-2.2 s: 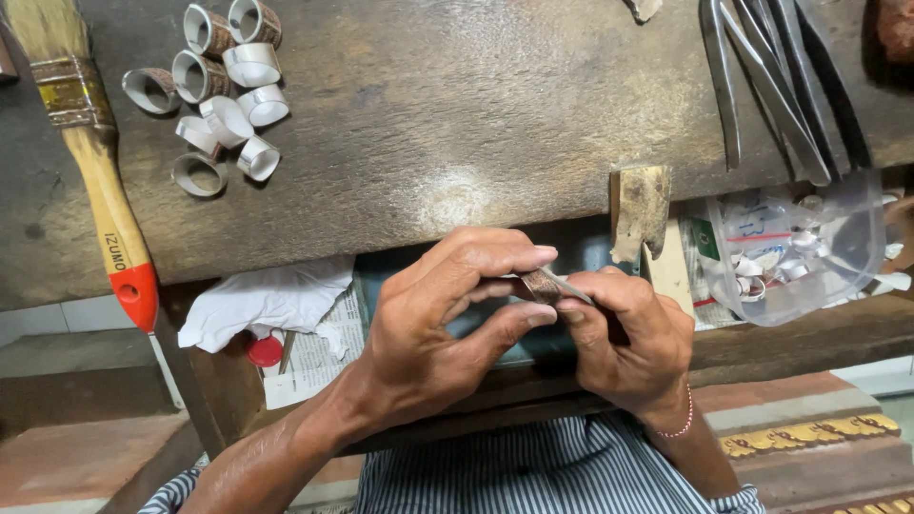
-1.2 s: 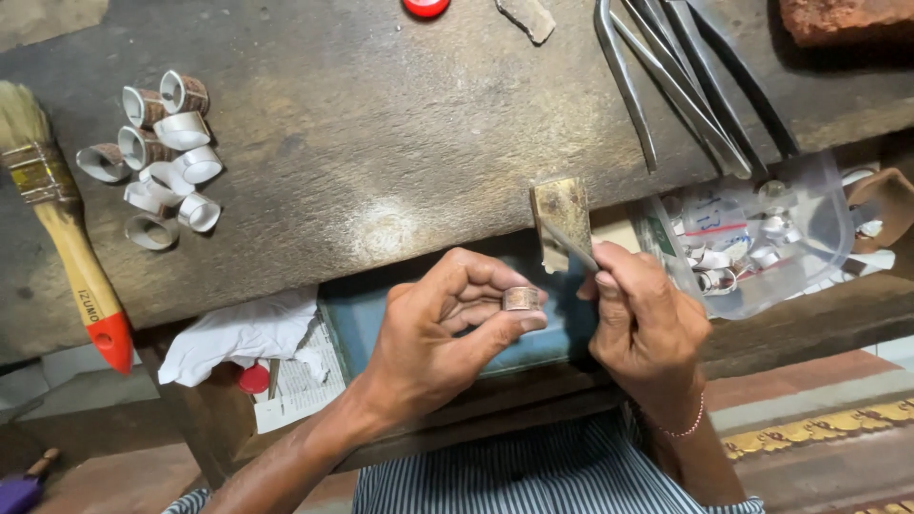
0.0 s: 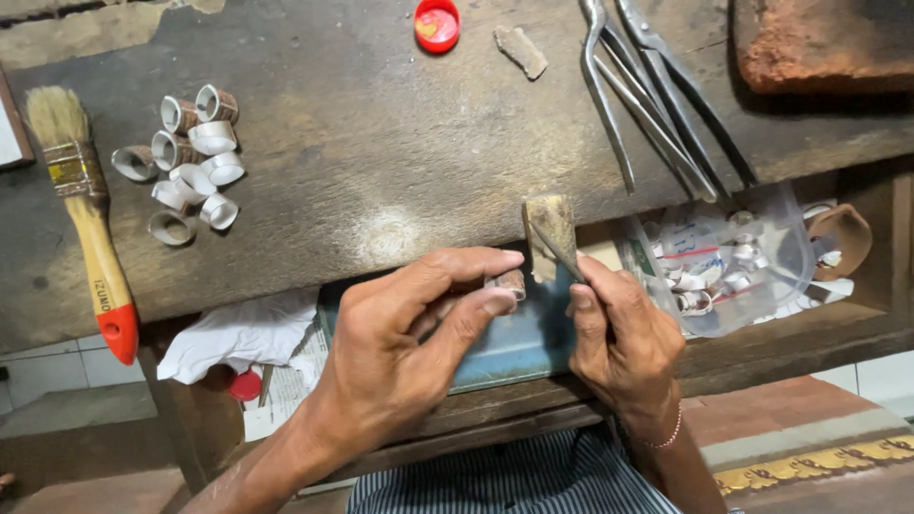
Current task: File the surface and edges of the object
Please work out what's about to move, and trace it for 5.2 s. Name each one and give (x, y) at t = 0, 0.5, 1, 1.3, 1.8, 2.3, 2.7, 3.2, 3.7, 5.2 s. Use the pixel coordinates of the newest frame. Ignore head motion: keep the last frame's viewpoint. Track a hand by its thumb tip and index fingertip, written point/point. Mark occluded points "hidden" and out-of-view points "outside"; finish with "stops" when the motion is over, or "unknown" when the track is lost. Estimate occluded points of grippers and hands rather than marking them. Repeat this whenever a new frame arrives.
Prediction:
patterned silver ring: (507, 284) (556, 212) (584, 285) (557, 296) (550, 276) (545, 265) (542, 267) (544, 267) (539, 263) (534, 266)
small pointed metal file: (563, 258) (595, 248) (598, 244) (600, 260) (572, 271) (566, 271) (564, 274) (573, 261) (557, 255) (542, 273)
left hand: (505, 302)/(514, 264) (547, 208)/(566, 170) (582, 305)/(595, 258) (560, 318)/(566, 282) (542, 295)/(546, 264) (548, 295)/(555, 266) (539, 286)/(539, 252) (539, 275)/(540, 260) (529, 269)/(523, 263) (515, 268)/(524, 269)
right hand: (580, 293)/(583, 258) (618, 283)/(615, 255) (622, 275)/(621, 243) (614, 281)/(614, 255) (577, 290)/(588, 269) (567, 285)/(584, 267) (575, 288)/(582, 274) (596, 287)/(602, 264) (595, 295)/(573, 268) (623, 297)/(576, 281)

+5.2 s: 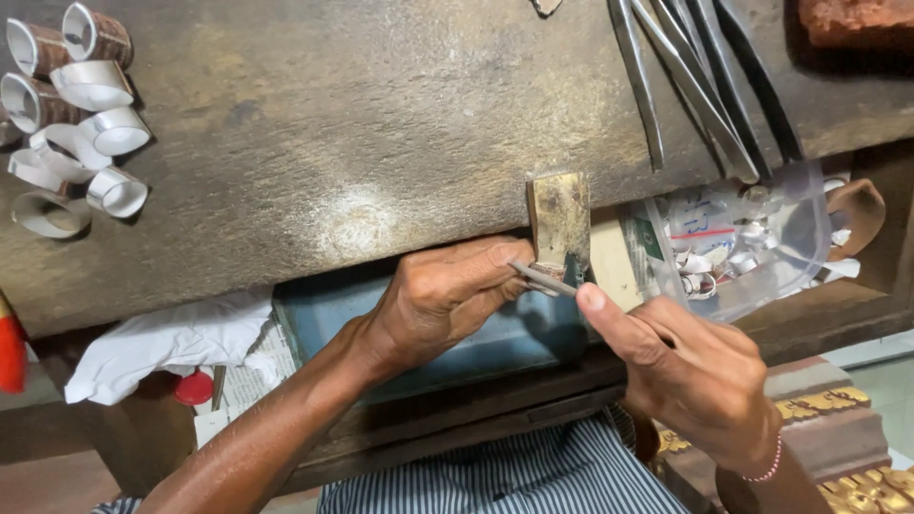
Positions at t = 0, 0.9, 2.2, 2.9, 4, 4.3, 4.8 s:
small pointed metal file: (551, 281) (547, 279) (573, 257) (562, 284) (556, 287) (555, 289) (550, 284)
right hand: (641, 310)/(594, 296) (624, 309)/(587, 286) (652, 296)/(620, 289) (658, 308)/(602, 291) (647, 311)/(601, 296) (661, 307)/(599, 299) (642, 323)/(592, 297)

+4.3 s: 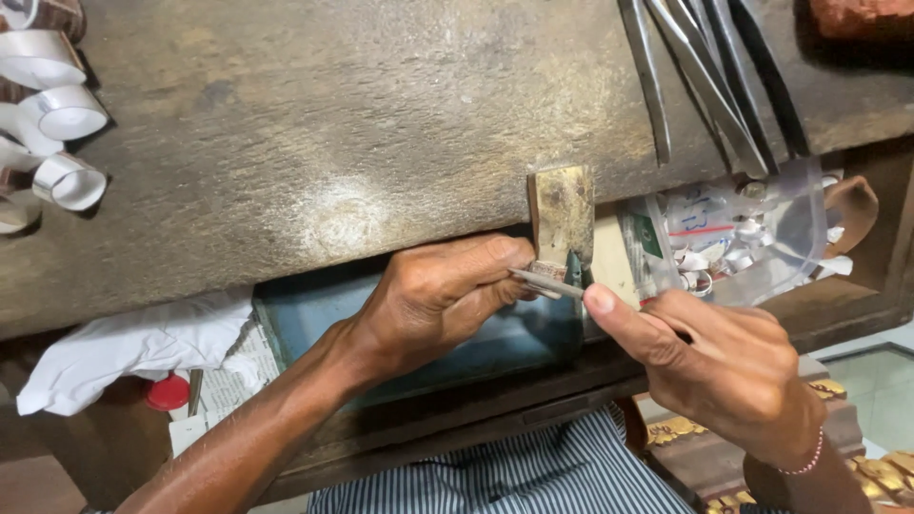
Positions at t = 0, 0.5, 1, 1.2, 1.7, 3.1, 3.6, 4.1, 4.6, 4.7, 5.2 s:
small pointed metal file: (556, 286) (551, 281) (542, 279) (537, 275) (537, 278) (558, 294) (517, 270) (562, 293) (516, 265) (539, 276) (569, 290)
right hand: (663, 304)/(602, 296) (645, 320)/(595, 294) (638, 306)/(583, 294) (636, 297)/(581, 291) (635, 298)/(581, 291) (671, 312)/(603, 303) (616, 295)/(560, 281) (665, 307)/(609, 301) (620, 290)/(557, 275) (629, 304)/(578, 289) (687, 305)/(615, 302)

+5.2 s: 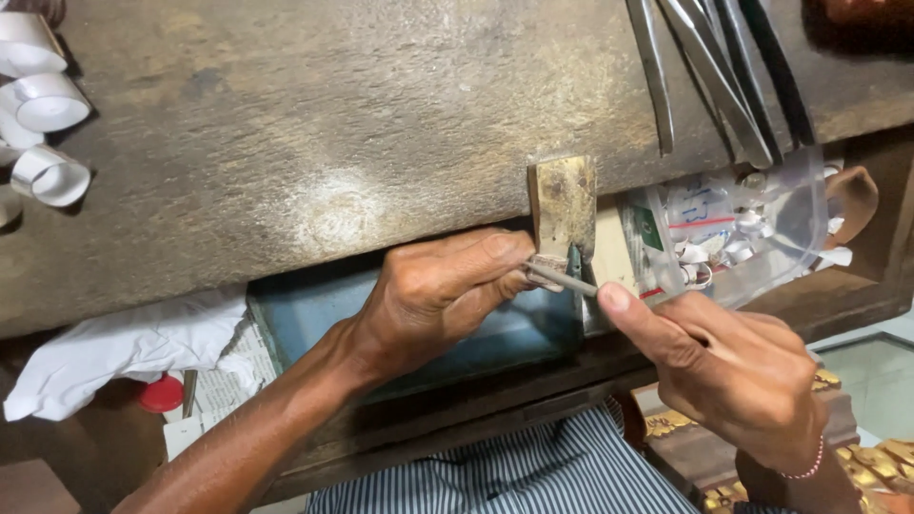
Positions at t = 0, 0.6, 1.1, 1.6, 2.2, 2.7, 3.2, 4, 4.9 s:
small pointed metal file: (568, 281) (544, 263) (556, 272) (535, 261) (535, 263) (548, 268) (554, 274) (568, 282) (529, 262)
right hand: (687, 296)/(615, 293) (632, 294)/(582, 273) (645, 303)/(605, 282) (651, 281)/(579, 269) (655, 274)/(582, 268) (636, 282)/(592, 273) (669, 293)/(599, 280) (686, 297)/(619, 291) (641, 272)/(572, 267)

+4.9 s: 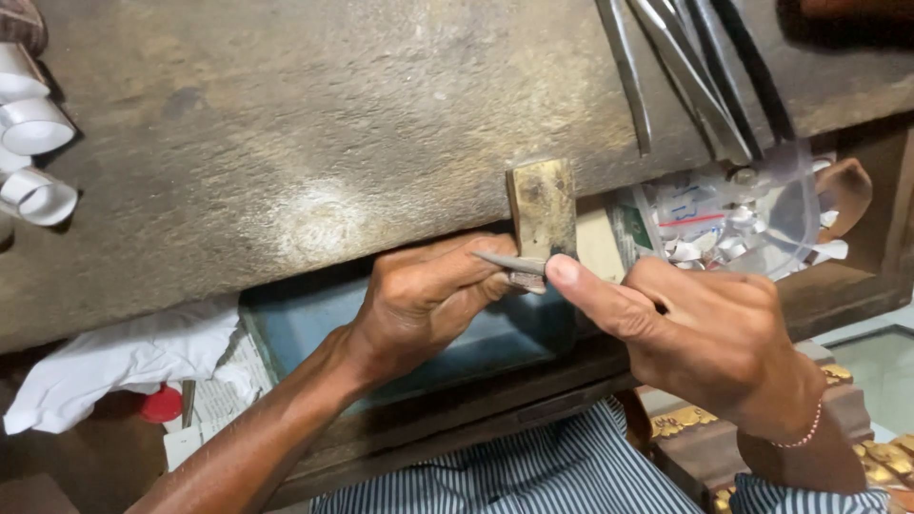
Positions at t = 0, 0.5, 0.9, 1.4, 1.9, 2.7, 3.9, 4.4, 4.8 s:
small pointed metal file: (520, 264) (536, 273) (525, 271) (530, 272) (532, 274) (549, 283) (526, 255) (533, 274) (521, 245)
right hand: (632, 270)/(562, 268) (656, 279)/(578, 280) (628, 279)/(566, 280) (650, 271)/(570, 279) (663, 271)/(572, 279) (679, 299)/(595, 292) (625, 275)/(579, 269) (647, 298)/(574, 282) (631, 267)/(569, 259)

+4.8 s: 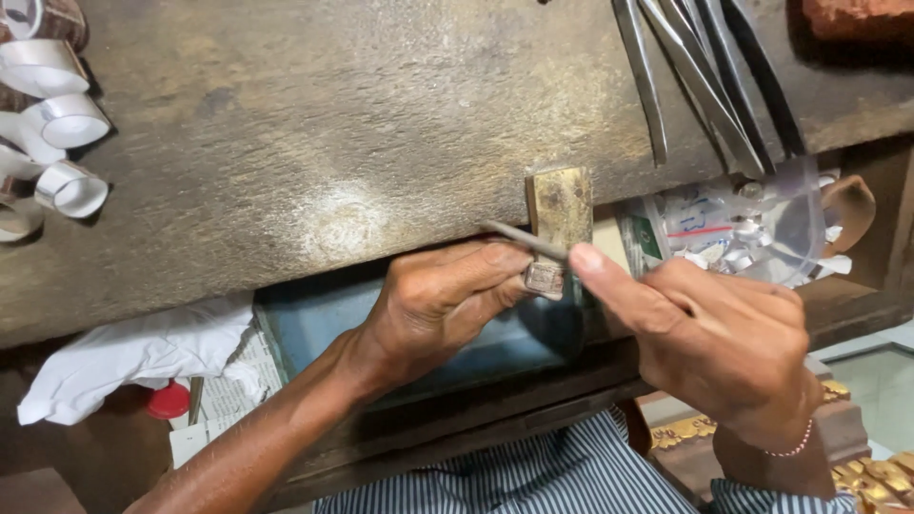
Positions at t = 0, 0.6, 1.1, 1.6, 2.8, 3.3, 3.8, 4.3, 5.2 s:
patterned silver ring: (544, 278) (539, 279) (542, 278) (551, 278) (549, 279) (554, 282) (549, 281) (573, 306) (574, 305)
small pointed metal file: (537, 244) (534, 263) (573, 274) (565, 286) (563, 287) (574, 286) (531, 252) (591, 296) (590, 301)
left hand: (531, 287)/(543, 262) (533, 289)/(549, 268) (537, 288)/(545, 260) (529, 286)/(536, 265) (534, 288)/(537, 270) (537, 289)/(544, 271) (534, 286)/(548, 265) (571, 321)/(592, 308) (571, 329)/(589, 292)
right hand: (646, 269)/(585, 259) (643, 279)/(580, 270) (684, 297)/(621, 285) (671, 304)/(610, 300) (654, 308)/(604, 293) (668, 302)/(618, 295) (649, 292)/(580, 264) (597, 325)/(601, 294) (592, 317)/(598, 301)

